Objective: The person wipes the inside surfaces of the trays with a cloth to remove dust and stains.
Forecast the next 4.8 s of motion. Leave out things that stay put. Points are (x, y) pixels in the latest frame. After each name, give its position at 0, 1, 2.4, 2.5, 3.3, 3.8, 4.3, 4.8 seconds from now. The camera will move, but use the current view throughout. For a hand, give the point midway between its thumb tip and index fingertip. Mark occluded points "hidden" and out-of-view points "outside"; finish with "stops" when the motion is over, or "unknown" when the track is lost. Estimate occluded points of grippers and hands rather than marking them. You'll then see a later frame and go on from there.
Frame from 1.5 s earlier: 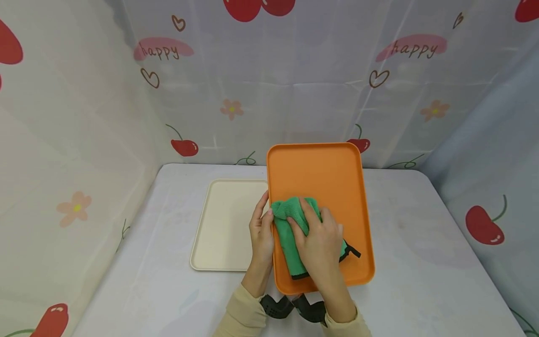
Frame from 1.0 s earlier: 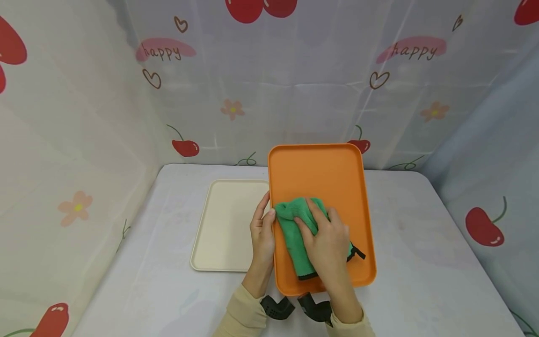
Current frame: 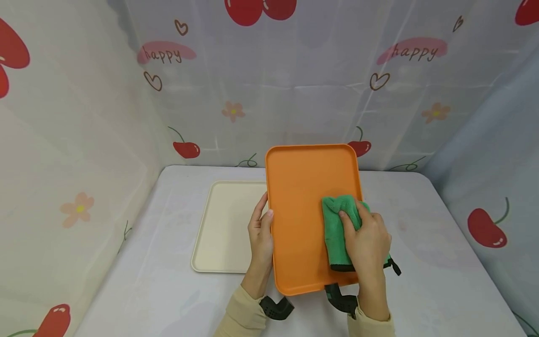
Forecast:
green cloth: (349, 231) (341, 233) (304, 246) (304, 246) (329, 240) (346, 237) (346, 238) (341, 239)
right hand: (351, 205) (341, 208) (295, 221) (296, 220) (324, 214) (347, 211) (346, 212) (342, 214)

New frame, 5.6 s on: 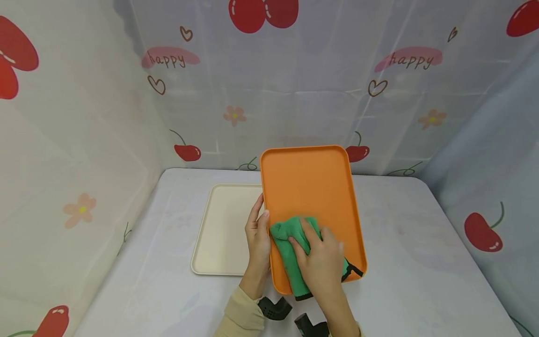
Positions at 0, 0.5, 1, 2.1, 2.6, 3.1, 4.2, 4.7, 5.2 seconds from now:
green cloth: (304, 256) (301, 257) (302, 257) (344, 248) (343, 249) (335, 252) (302, 267) (305, 267) (325, 261)
right hand: (297, 229) (291, 231) (294, 230) (344, 223) (344, 224) (334, 226) (292, 241) (295, 240) (320, 235)

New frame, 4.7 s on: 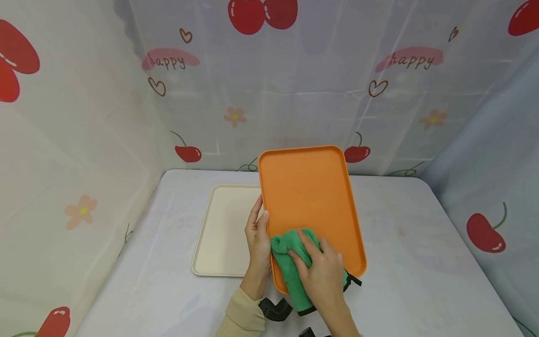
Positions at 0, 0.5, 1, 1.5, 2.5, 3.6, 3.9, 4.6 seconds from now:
orange tray: (312, 216) (308, 214) (308, 214) (306, 214) (304, 213) stops
green cloth: (305, 269) (325, 263) (346, 260) (342, 260) (308, 279) (316, 280) (333, 274) (344, 269)
right hand: (296, 241) (320, 236) (345, 233) (343, 234) (298, 252) (305, 254) (326, 248) (343, 243)

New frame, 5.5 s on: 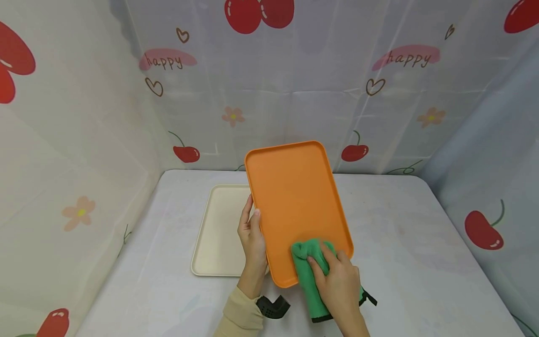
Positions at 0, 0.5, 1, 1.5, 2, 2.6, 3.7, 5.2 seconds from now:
orange tray: (299, 211) (301, 212) (303, 213) (304, 213) (304, 213) (301, 212) (316, 229) (319, 233)
green cloth: (323, 278) (305, 288) (304, 290) (314, 292) (348, 284) (366, 271) (379, 258) (364, 264)
left hand: (256, 201) (256, 201) (257, 201) (259, 201) (258, 201) (256, 200) (281, 207) (243, 207)
right hand: (316, 251) (292, 261) (288, 267) (299, 270) (336, 259) (357, 245) (389, 234) (373, 238)

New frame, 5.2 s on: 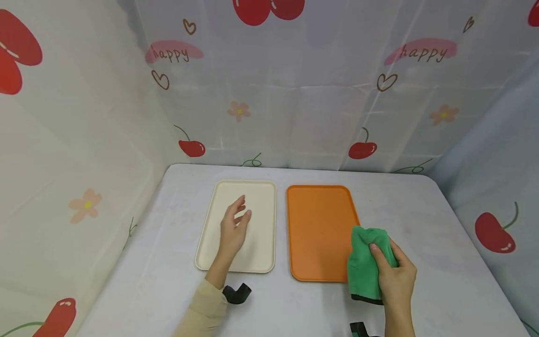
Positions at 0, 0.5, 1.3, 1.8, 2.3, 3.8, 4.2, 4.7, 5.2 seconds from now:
cream tray: (239, 226) (239, 226) (239, 225) (241, 224) (244, 225) (245, 223) (245, 222) (244, 215) (268, 206)
green cloth: (371, 264) (368, 265) (365, 267) (364, 266) (362, 265) (357, 265) (356, 265) (357, 261) (358, 216)
left hand: (249, 204) (197, 216) (207, 224) (211, 215) (215, 211) (213, 207) (212, 207) (208, 201) (223, 191)
right hand: (381, 238) (377, 239) (374, 240) (373, 240) (370, 239) (363, 239) (362, 240) (364, 235) (367, 190)

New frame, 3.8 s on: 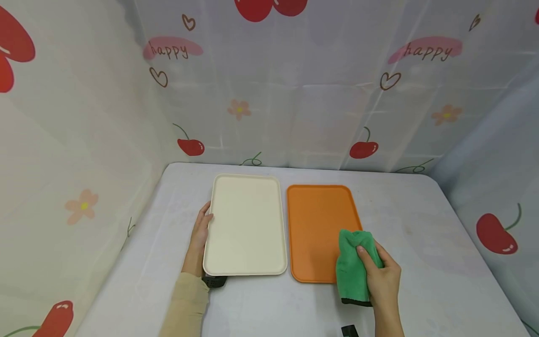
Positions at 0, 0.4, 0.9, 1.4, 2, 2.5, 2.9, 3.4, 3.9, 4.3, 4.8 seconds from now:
cream tray: (246, 224) (246, 223) (245, 216) (270, 208) (290, 214) (294, 214) (299, 217) (305, 220) (302, 219) (298, 216) (294, 214)
green cloth: (359, 267) (358, 267) (359, 263) (361, 218) (335, 179) (325, 178) (310, 180) (289, 183) (290, 185) (303, 186) (321, 185)
left hand: (213, 207) (211, 207) (208, 201) (223, 192) (243, 197) (247, 197) (254, 199) (260, 201) (258, 200) (252, 198) (249, 198)
right hand: (365, 241) (364, 241) (367, 236) (371, 192) (340, 153) (329, 152) (313, 154) (289, 158) (290, 159) (305, 160) (330, 160)

